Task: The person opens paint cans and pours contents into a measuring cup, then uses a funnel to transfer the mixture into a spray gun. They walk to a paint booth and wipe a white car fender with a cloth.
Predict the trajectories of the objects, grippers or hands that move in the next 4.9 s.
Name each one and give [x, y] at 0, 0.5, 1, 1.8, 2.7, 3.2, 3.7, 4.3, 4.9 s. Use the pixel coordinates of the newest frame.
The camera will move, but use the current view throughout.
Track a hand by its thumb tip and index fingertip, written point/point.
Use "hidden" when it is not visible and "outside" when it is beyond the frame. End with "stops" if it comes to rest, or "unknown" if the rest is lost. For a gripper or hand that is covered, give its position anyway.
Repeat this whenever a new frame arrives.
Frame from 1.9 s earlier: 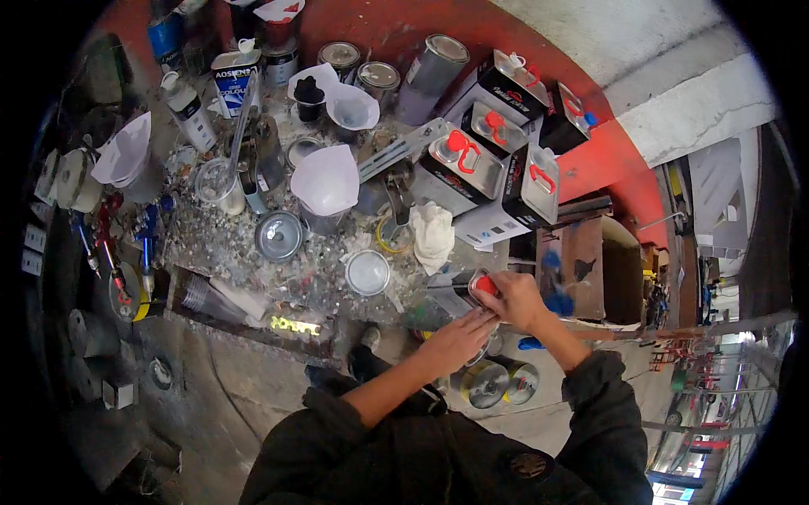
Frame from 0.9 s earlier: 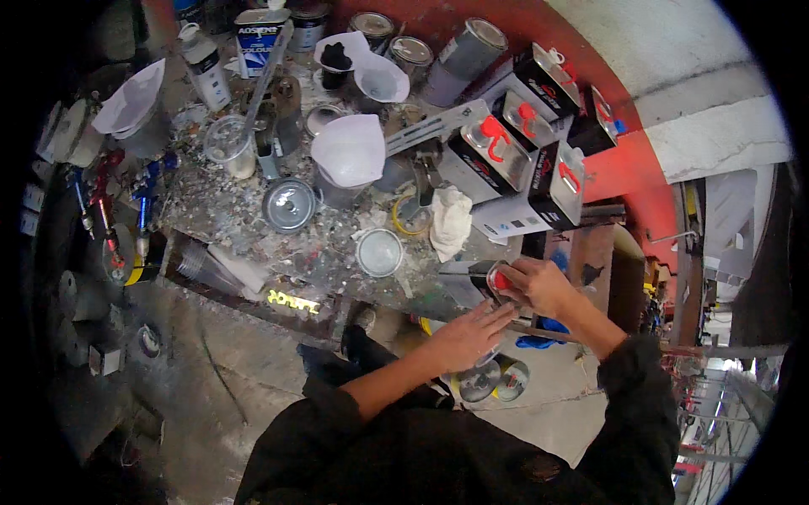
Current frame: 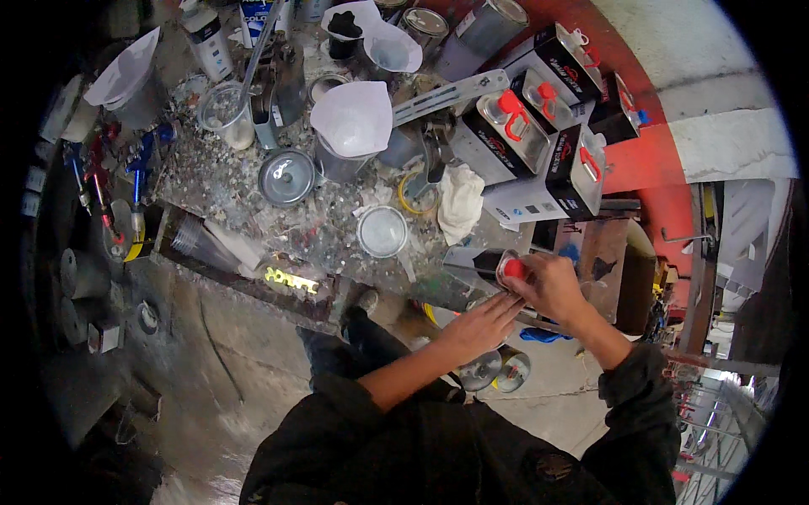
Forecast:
red screw cap: [513, 269] [514, 269] [515, 269] [513, 274] [516, 272] [517, 271] [516, 271] [518, 271] [600, 193]
right hand: [511, 288]/[522, 269] [516, 286]/[521, 261] [509, 282]/[518, 263] [513, 288]/[515, 263] [513, 286]/[521, 266] [515, 284]/[525, 265] [511, 285]/[517, 264] [518, 288]/[519, 263] [593, 202]/[596, 185]

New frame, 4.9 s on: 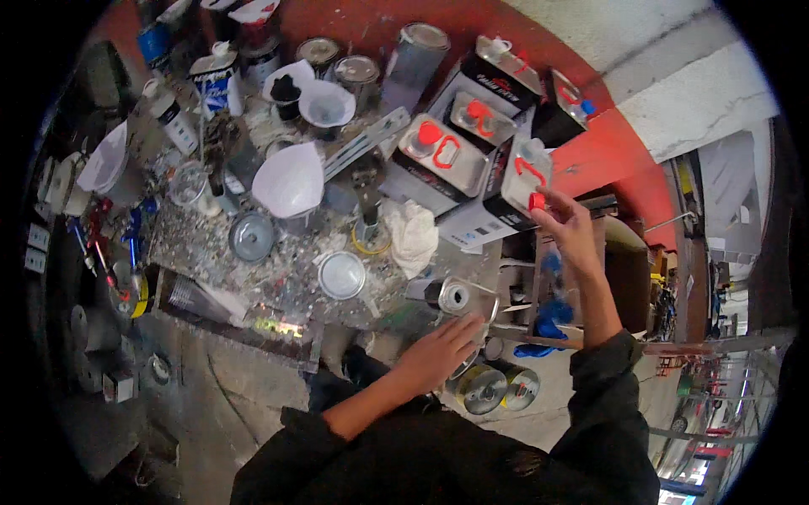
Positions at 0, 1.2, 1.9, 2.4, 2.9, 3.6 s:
Bonanza rectangular metal can: [450, 297] [457, 302] [456, 316] [482, 338] [480, 351] [483, 357]
clear plastic measuring cup: [464, 357] [401, 356] [360, 320] [388, 312] [236, 218] [113, 82]
left hand: [464, 356]/[474, 341] [403, 383]/[401, 331] [373, 347]/[354, 290] [397, 341]/[385, 275] [256, 276]/[240, 165] [96, 232]/outside
right hand: [536, 211]/[540, 192] [472, 325]/[481, 291] [450, 334]/[474, 300] [480, 358]/[506, 319] [467, 365]/[500, 327] [466, 366]/[504, 328]

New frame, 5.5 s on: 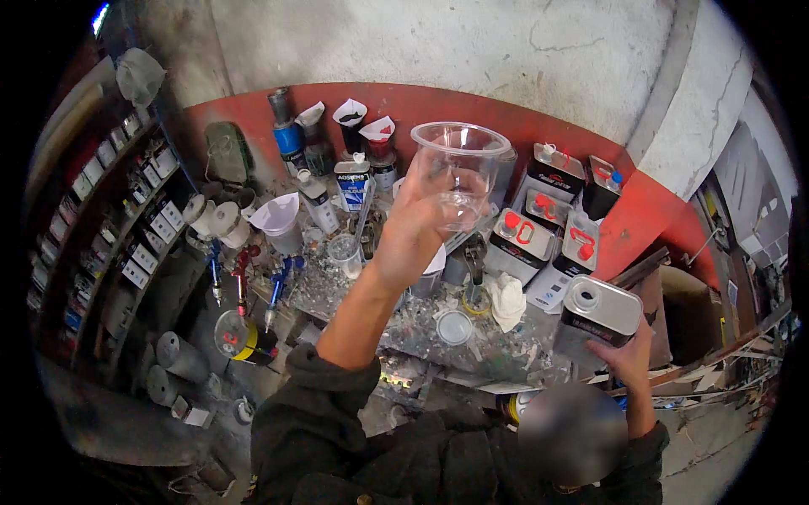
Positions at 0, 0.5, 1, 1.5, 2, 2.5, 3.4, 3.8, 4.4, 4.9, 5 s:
Bonanza rectangular metal can: [597, 321] [616, 284] [633, 231] [644, 237] [648, 235] [652, 229] [660, 235] [658, 235] [651, 243] stops
clear plastic measuring cup: [458, 174] [470, 176] [513, 197] [542, 212] [543, 221] [543, 216] [545, 221] [544, 221] [543, 218] [546, 226] [549, 228]
left hand: [449, 204]/[462, 141] [459, 210]/[470, 143] [497, 238]/[522, 166] [518, 259]/[542, 181] [520, 261]/[550, 192] [521, 259]/[552, 188] [517, 267]/[555, 190] [520, 264]/[553, 188] [523, 259]/[553, 185] [517, 272]/[556, 200] [520, 273]/[556, 200]
right hand: [589, 346]/[611, 307] [612, 317]/[631, 262] [639, 267]/[646, 195] [652, 272]/[655, 198] [666, 272]/[661, 196] [672, 267]/[667, 185] [680, 282]/[672, 191] [676, 268]/[674, 201] [661, 277]/[662, 207] [671, 290]/[664, 207] [672, 292]/[666, 209]

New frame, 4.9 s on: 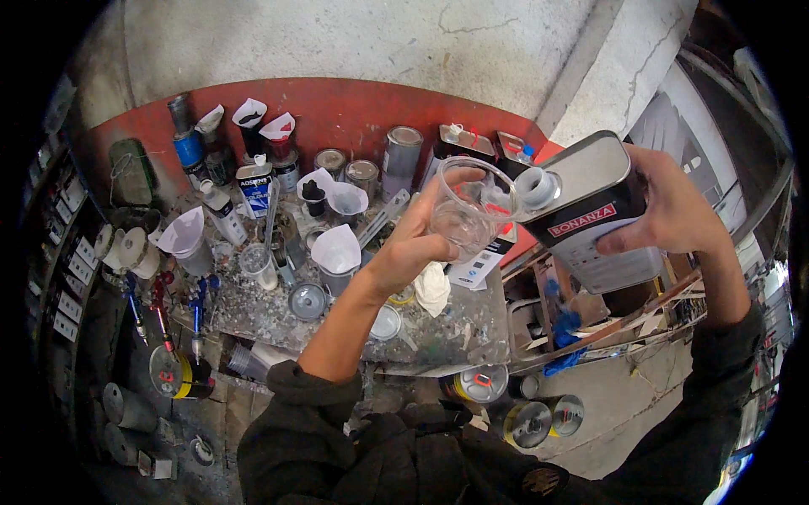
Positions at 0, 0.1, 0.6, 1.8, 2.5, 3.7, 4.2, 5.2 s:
Bonanza rectangular metal can: [587, 212] [588, 214] [551, 234] [482, 338] [487, 332] [474, 319] stops
clear plastic measuring cup: [471, 206] [474, 207] [445, 218] [147, 238] [155, 208] [163, 205] [158, 231] [381, 362]
left hand: [447, 257]/[478, 178] [451, 258]/[477, 178] [442, 271]/[440, 187] [162, 251]/[146, 224] [161, 217]/[173, 190] [164, 218]/[177, 193] [166, 249]/[154, 225] [396, 381]/[374, 346]
right hand: [612, 252]/[594, 174] [614, 254]/[597, 176] [566, 266]/[564, 195] [492, 358]/[509, 325] [494, 353]/[510, 320] [482, 349]/[499, 324] [511, 348]/[514, 338] [504, 231]/[508, 218]

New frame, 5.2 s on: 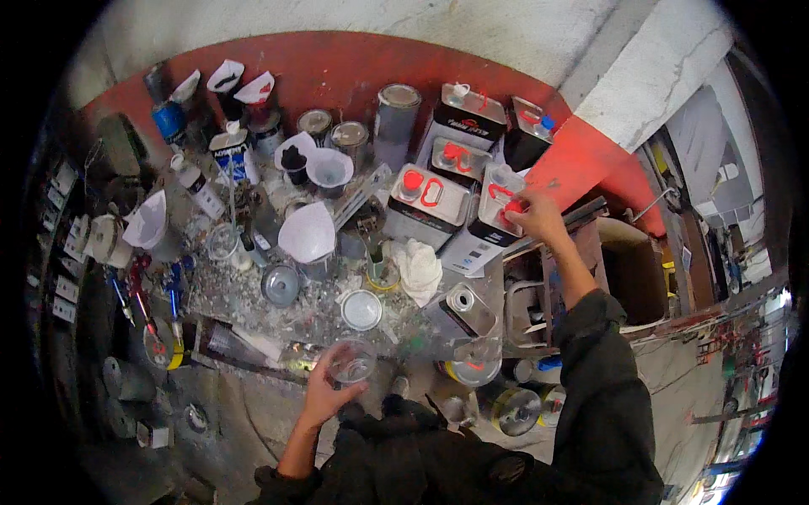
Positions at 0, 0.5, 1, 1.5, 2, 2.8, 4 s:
red screw cap: [513, 208] [472, 297] [469, 297] stops
clear plastic measuring cup: [350, 364] [398, 380] [384, 386] [374, 384] [378, 385] [379, 385] [363, 389]
left hand: [365, 387]/[345, 345] [401, 405]/[395, 361] [390, 410]/[383, 365] [380, 409]/[371, 366] [384, 409]/[374, 366] [383, 410]/[374, 367] [368, 411]/[359, 371]
right hand: [506, 217]/[514, 201] [480, 308]/[474, 290] [474, 307]/[478, 294] [478, 306]/[487, 292] [474, 301]/[488, 290] [478, 296]/[495, 288] [483, 300]/[497, 292]

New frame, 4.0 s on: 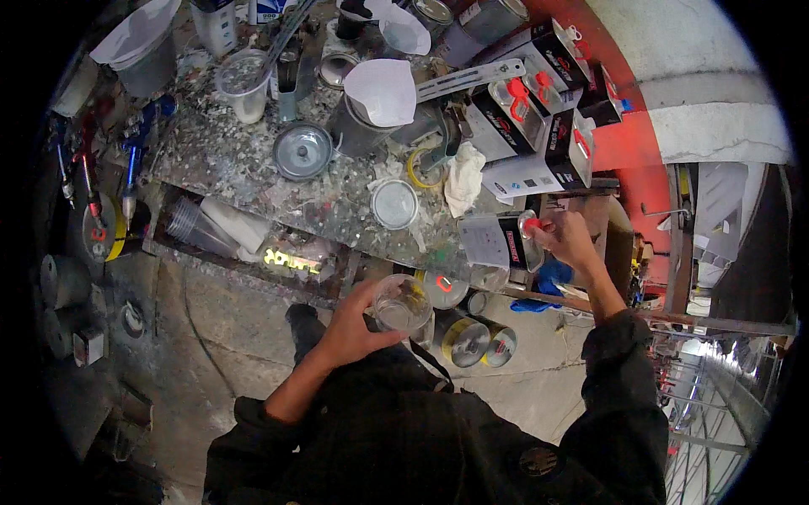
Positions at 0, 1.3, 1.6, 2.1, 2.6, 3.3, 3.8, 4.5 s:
Bonanza rectangular metal can: [501, 241] [668, 123] [648, 74] [639, 85] [634, 70] stops
red screw cap: [531, 226] [700, 107] [677, 68] [661, 69] [659, 52] stops
clear plastic measuring cup: [401, 307] [359, 272] [333, 295] [335, 291] [264, 278] hidden hidden [102, 124]
perforated metal mixing stick: [283, 35] [283, 35] [283, 35] [283, 35] [283, 35] [283, 35] [283, 35] [303, 26]
left hand: [404, 336]/[397, 284] [377, 304]/[349, 250] [361, 317]/[312, 272] [362, 314]/[309, 273] [289, 315]/[231, 252] unknown
right hand: [532, 233]/[542, 229] [683, 127]/[683, 132] [661, 70]/[669, 89] [645, 65]/[661, 78] [661, 130]/[663, 124] [439, 193]/[445, 188] [419, 182]/[424, 176] [302, 39]/[336, 37]

